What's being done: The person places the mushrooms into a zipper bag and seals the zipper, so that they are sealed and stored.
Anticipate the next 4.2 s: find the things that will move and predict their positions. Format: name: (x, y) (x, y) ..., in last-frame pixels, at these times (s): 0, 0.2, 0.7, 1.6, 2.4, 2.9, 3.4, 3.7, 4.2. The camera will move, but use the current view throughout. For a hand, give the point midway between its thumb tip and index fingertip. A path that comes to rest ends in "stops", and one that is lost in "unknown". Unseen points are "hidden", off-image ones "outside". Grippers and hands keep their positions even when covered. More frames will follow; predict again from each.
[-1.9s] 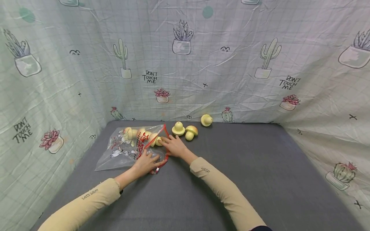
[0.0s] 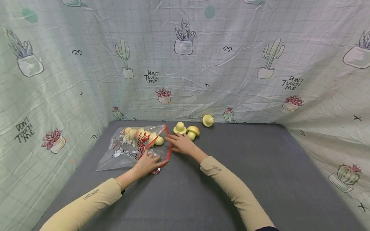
right hand: (167, 144) (169, 143) (176, 141) (194, 131) (207, 123) stops

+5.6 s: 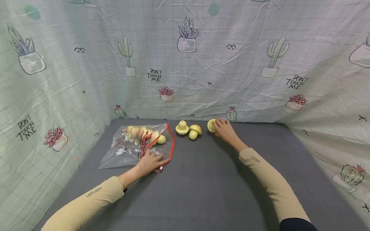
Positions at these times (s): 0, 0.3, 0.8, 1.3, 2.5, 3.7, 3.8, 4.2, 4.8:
yellow toy mushroom: (213, 126) (213, 128) (207, 134) (197, 138) (174, 139) (165, 142) (165, 142) (165, 144) (167, 144)
right hand: (213, 127) (214, 131) (208, 136) (199, 140) (176, 141) (167, 143) (167, 144) (167, 145) (169, 148)

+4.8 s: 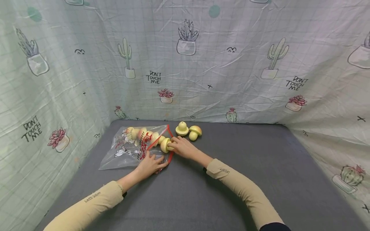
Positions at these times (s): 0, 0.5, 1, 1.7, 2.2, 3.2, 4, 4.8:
yellow toy mushroom: (166, 146) (166, 146) (164, 145) (161, 144) (158, 142) stops
right hand: (169, 149) (169, 152) (168, 152) (166, 151) stops

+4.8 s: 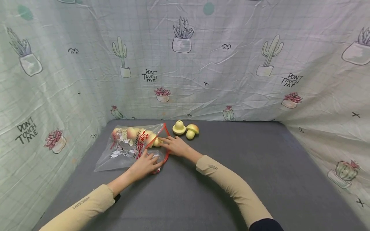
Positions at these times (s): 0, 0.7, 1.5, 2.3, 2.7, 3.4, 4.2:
right hand: (161, 149) (173, 146) (188, 136) (188, 130) (187, 132) (187, 135) (190, 136)

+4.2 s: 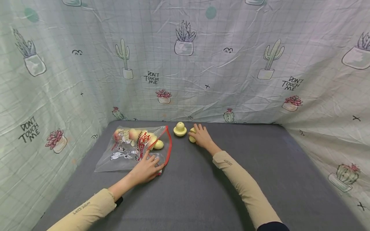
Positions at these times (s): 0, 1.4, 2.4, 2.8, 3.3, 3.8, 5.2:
yellow toy mushroom: (193, 135) (193, 134) (187, 144) (183, 146) (175, 149) (168, 152) (166, 155)
left hand: (161, 170) (162, 169) (166, 174) (166, 173) (165, 173) (166, 174) (166, 179)
right hand: (191, 138) (191, 136) (189, 145) (185, 147) (178, 151) (170, 153) (169, 156)

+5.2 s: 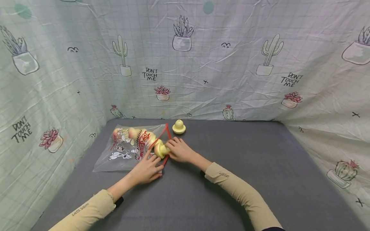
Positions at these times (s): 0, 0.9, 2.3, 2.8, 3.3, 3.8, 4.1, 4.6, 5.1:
yellow toy mushroom: (161, 149) (160, 150) (159, 153) (158, 153) (157, 153) (155, 152) (153, 152) stops
right hand: (165, 150) (162, 152) (164, 158) (166, 158) (163, 158) (161, 158) (160, 159) (158, 158) (156, 159)

